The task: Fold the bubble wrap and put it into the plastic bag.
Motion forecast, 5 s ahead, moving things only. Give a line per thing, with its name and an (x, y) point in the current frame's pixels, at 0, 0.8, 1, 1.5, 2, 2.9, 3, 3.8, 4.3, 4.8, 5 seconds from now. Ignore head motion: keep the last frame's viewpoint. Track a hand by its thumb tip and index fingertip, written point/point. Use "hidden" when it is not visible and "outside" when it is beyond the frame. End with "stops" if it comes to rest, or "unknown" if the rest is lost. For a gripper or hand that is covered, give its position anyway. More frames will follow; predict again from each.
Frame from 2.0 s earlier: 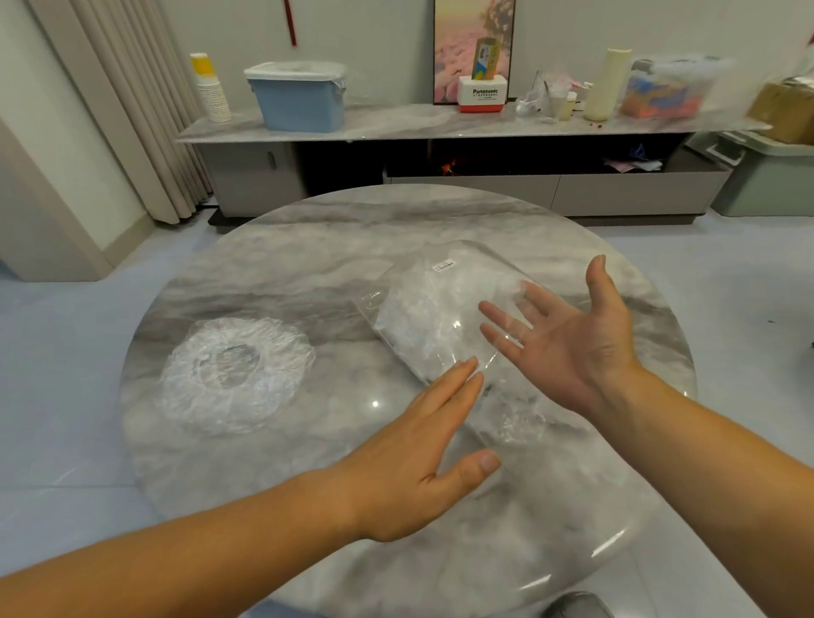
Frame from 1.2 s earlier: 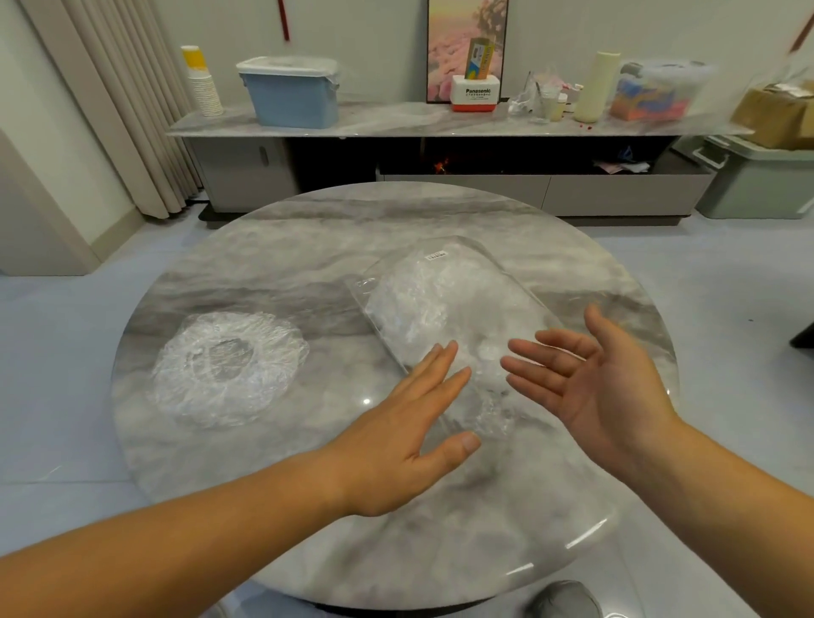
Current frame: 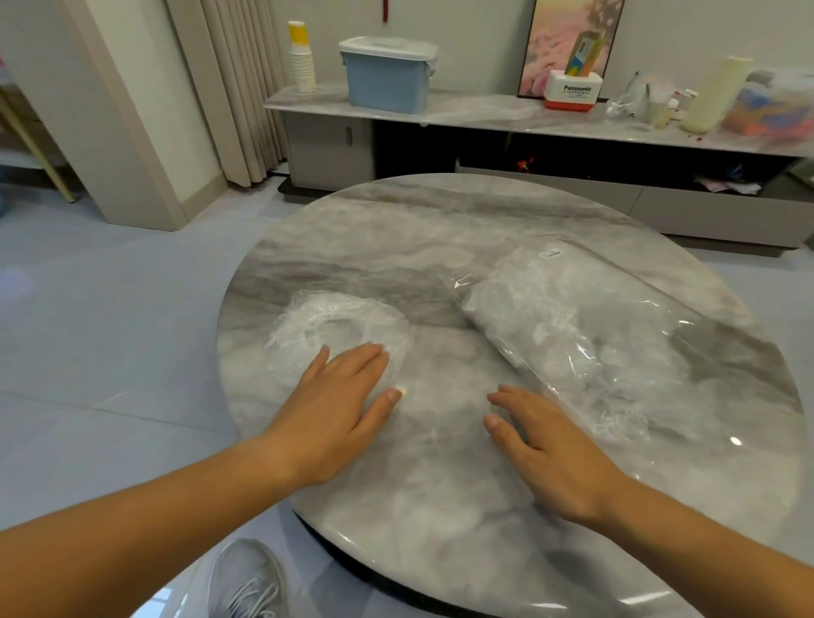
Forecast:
clear crinkled plastic wrap cap: (341, 342) (448, 415) (450, 426) (455, 450) (462, 481) (437, 498) (432, 493) (462, 502) (449, 488) (451, 506) (458, 502)
left hand: (397, 389)/(392, 353) (427, 461)/(428, 413) (427, 431)/(412, 417) (433, 445)/(416, 389) (436, 461)/(426, 409) (426, 472)/(383, 462) (426, 459)/(395, 456) (445, 473)/(467, 456) (464, 500)/(468, 445) (480, 487)/(468, 437) (474, 497)/(461, 457)
right hand: (487, 417)/(483, 388) (502, 447)/(480, 440) (486, 440)/(481, 443) (482, 433)/(484, 405) (472, 426)/(479, 426) (459, 552)/(455, 522) (452, 555)/(443, 511) (485, 533)/(464, 498) (479, 580)/(456, 541) (506, 617)/(476, 553) (512, 594)/(481, 531)

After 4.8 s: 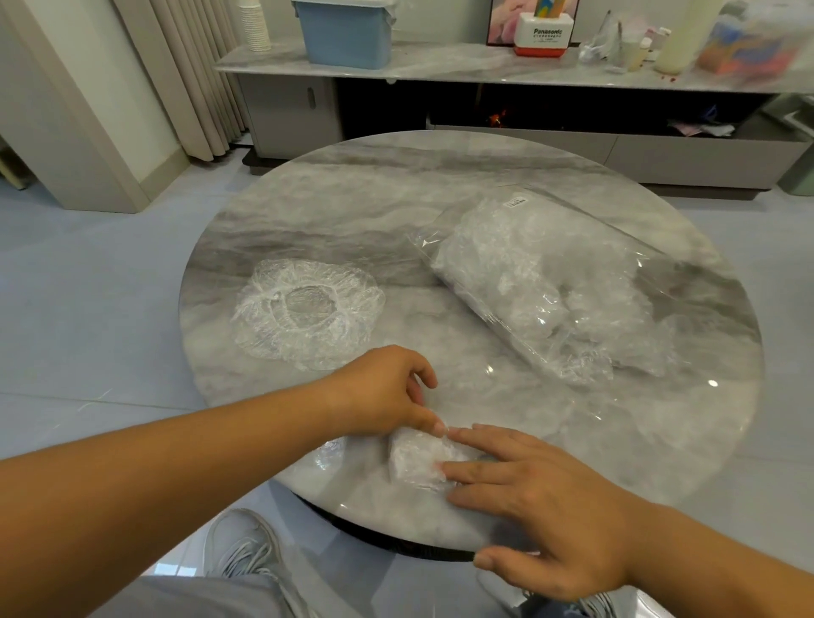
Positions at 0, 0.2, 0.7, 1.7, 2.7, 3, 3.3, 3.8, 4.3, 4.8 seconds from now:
clear crinkled plastic wrap cap: (422, 456) (430, 452) (447, 395) (438, 441) (681, 334) (613, 314) hidden hidden hidden hidden
left hand: (449, 435)/(438, 390) (444, 445)/(431, 410) (454, 395)/(444, 391) (455, 408)/(448, 412) (641, 389)/(621, 341) (613, 398)/(590, 315) (593, 406)/(580, 344) (545, 377)/(533, 327) (366, 353)/(360, 349) (303, 354)/(302, 354)
right hand: (474, 550)/(446, 496) (478, 529)/(450, 475) (514, 343)/(464, 361) (468, 484)/(445, 391) (786, 300)/(695, 335) (697, 280)/(610, 300) (638, 259)/(571, 285) (660, 290)/(616, 326) (446, 363)/(450, 392) (382, 384)/(383, 387)

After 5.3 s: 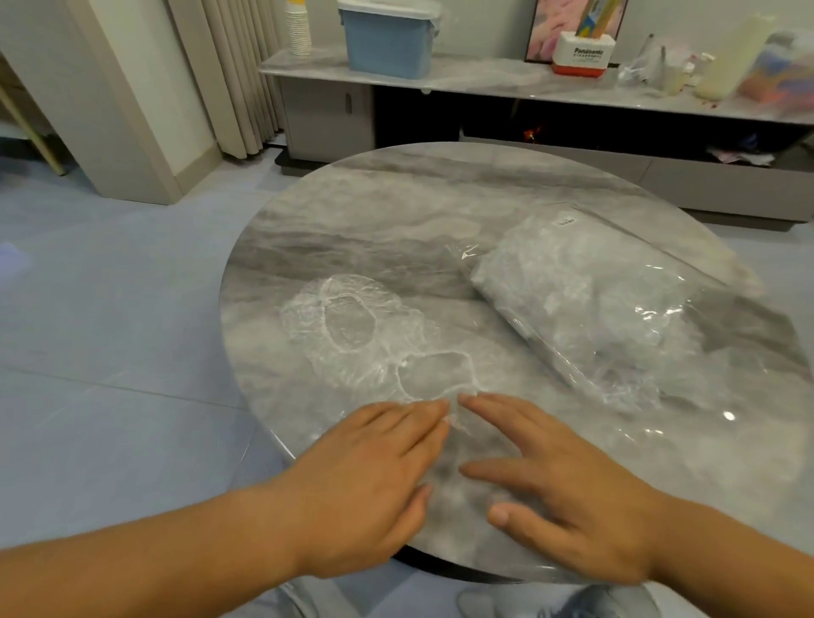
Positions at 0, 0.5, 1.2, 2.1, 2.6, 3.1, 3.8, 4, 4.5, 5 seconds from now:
clear crinkled plastic wrap cap: (430, 380) (457, 392) (453, 407) (459, 440) (447, 465) (439, 452) (476, 471) (475, 470) (470, 477) (471, 490)
left hand: (423, 492)/(436, 430) (444, 488)/(465, 436) (428, 417)/(416, 396) (437, 415)/(427, 337) (468, 437)/(440, 392) (425, 436)/(390, 422) (477, 446)/(475, 431) (476, 450)/(467, 431) (464, 466)/(473, 426) (498, 467)/(496, 425)
right hand: (485, 505)/(457, 472) (540, 468)/(498, 452) (492, 425)/(482, 424) (496, 420)/(472, 426) (474, 517)/(457, 478) (474, 505)/(452, 459) (498, 488)/(477, 463) (502, 507)/(494, 498) (498, 533)/(491, 511) (527, 563)/(502, 530)

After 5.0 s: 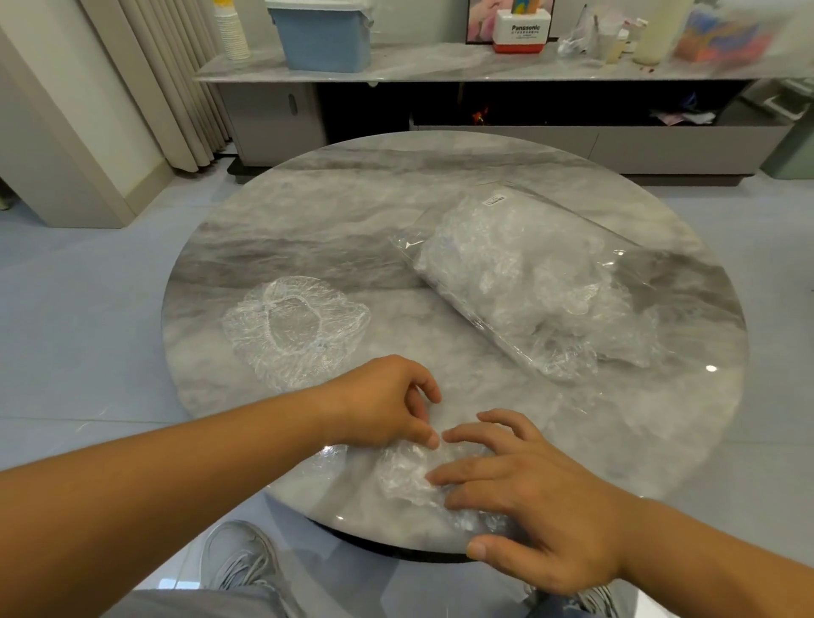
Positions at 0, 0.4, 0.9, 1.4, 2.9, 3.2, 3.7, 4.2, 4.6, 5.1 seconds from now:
clear crinkled plastic wrap cap: (420, 474) (428, 430) (424, 403) (432, 432) (420, 411) (425, 423) (426, 419) (434, 431) (480, 432) (603, 360)
left hand: (440, 449)/(439, 408) (426, 429)/(409, 422) (423, 400)/(423, 392) (433, 428)/(434, 410) (405, 346)/(423, 382) (420, 383)/(425, 399) (428, 412)/(422, 382) (439, 446)/(431, 417) (482, 451)/(476, 399) (531, 306)/(540, 337)
right hand: (463, 537)/(444, 509) (479, 470)/(460, 428) (485, 350)/(444, 377) (474, 364)/(435, 405) (453, 492)/(429, 388) (465, 440)/(452, 361) (488, 364)/(436, 420) (459, 377)/(457, 394) (472, 430)/(462, 426) (601, 367)/(627, 339)

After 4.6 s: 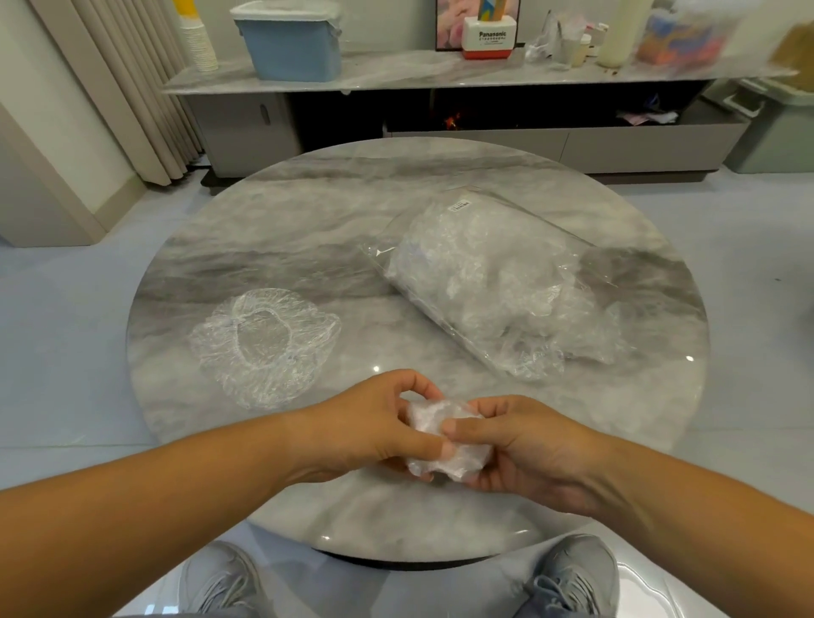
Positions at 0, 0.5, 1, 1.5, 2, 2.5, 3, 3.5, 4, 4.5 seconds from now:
clear plastic bag with white label: (493, 282) (493, 282) (501, 271) (500, 270) (496, 271) (470, 272) (473, 272) (462, 273) (466, 275) (477, 291)
clear crinkled plastic wrap cap: (448, 438) (560, 361) (614, 336) (592, 329) (543, 284) (501, 264) hidden hidden hidden hidden
left hand: (449, 458)/(444, 405) (491, 310)/(502, 341) (556, 360)/(544, 306) (551, 374)/(546, 320) (565, 385)/(546, 290) (542, 390)/(530, 303) (534, 402)/(527, 311) (521, 396)/(516, 305) (523, 405)/(521, 311) (507, 413)/(512, 323)
right hand: (439, 437)/(432, 433) (559, 368)/(582, 340) (620, 334)/(638, 316) (602, 314)/(590, 320) (657, 228)/(545, 262) (603, 190)/(507, 235) (586, 221)/(517, 264) (572, 204)/(493, 248) (579, 214)/(492, 257) (604, 244)/(547, 274)

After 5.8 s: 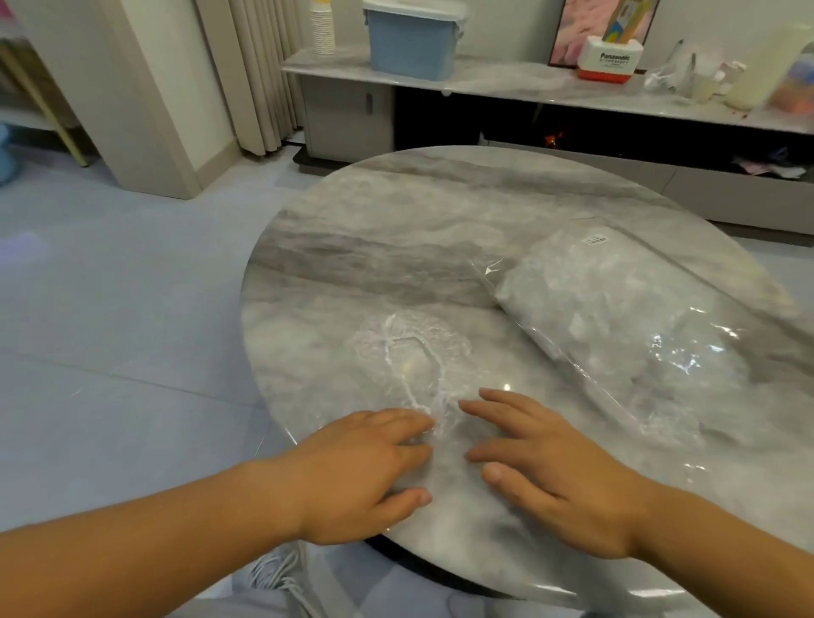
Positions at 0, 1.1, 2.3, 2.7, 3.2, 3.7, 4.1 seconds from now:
clear crinkled plastic wrap cap: (412, 372) (461, 418) (454, 428) (444, 454) (432, 465) (433, 471) (476, 478)
left hand: (429, 488)/(438, 442) (431, 422)/(437, 421) (446, 427)/(422, 350) (432, 469)/(434, 375) (422, 442)/(382, 429) (435, 437)/(415, 427) (455, 429)/(458, 436)
right hand: (489, 465)/(458, 462) (494, 433)/(491, 453) (469, 371)/(464, 395) (479, 519)/(456, 470) (475, 539)/(459, 495) (455, 539)/(436, 492) (498, 515)/(486, 490)

